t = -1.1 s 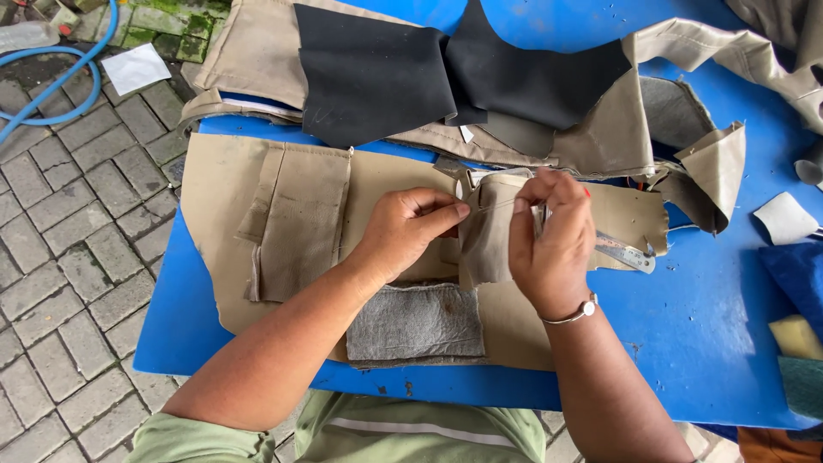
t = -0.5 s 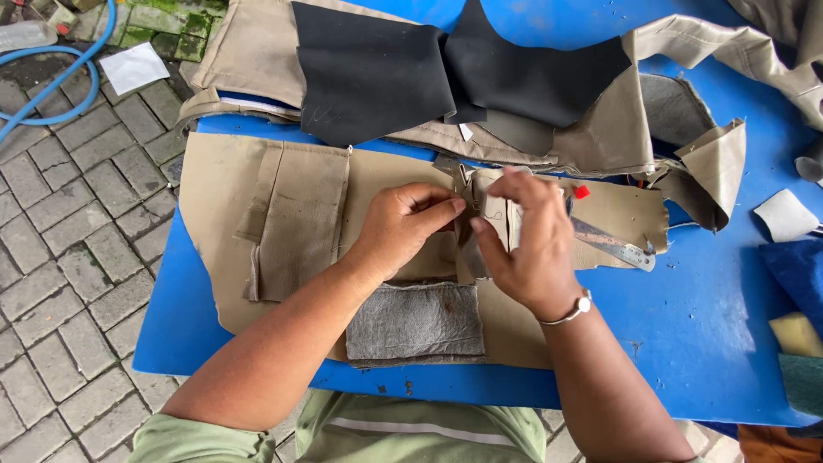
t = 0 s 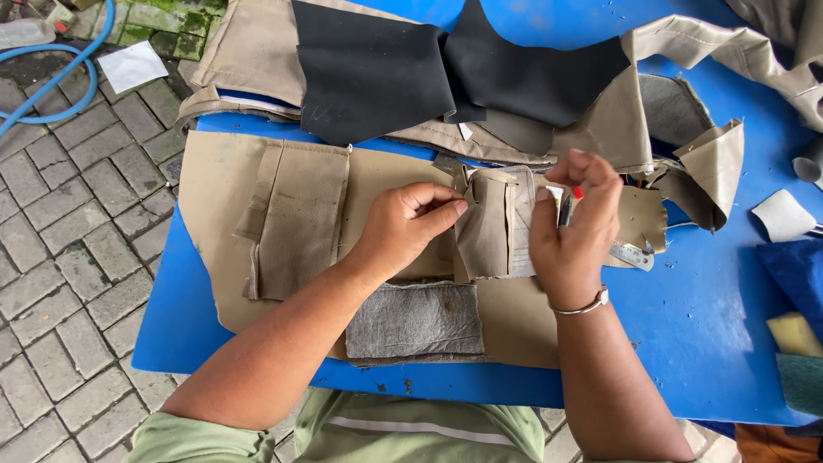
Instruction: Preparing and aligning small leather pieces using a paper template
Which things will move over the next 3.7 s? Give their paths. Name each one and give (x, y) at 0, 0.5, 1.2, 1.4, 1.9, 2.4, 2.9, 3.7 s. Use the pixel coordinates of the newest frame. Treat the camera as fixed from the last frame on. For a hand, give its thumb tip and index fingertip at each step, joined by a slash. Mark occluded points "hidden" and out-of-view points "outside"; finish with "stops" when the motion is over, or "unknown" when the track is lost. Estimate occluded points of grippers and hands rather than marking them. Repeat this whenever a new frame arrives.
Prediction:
small beige stitched leather piece: (486, 226) (477, 231) (480, 234) (475, 236) (476, 246) (472, 244) (464, 234) (470, 240)
left hand: (464, 207)/(467, 199) (467, 215)/(470, 200) (465, 213)/(466, 201) (467, 218)/(468, 204) (479, 236)/(479, 213) (466, 227)/(468, 209) (455, 211)/(454, 194) (461, 221)/(459, 203)
right hand: (551, 189)/(575, 158) (491, 209)/(502, 170) (505, 206)/(520, 172) (491, 216)/(499, 179) (494, 221)/(493, 189) (510, 221)/(509, 182) (466, 226)/(483, 186) (499, 199)/(500, 203)

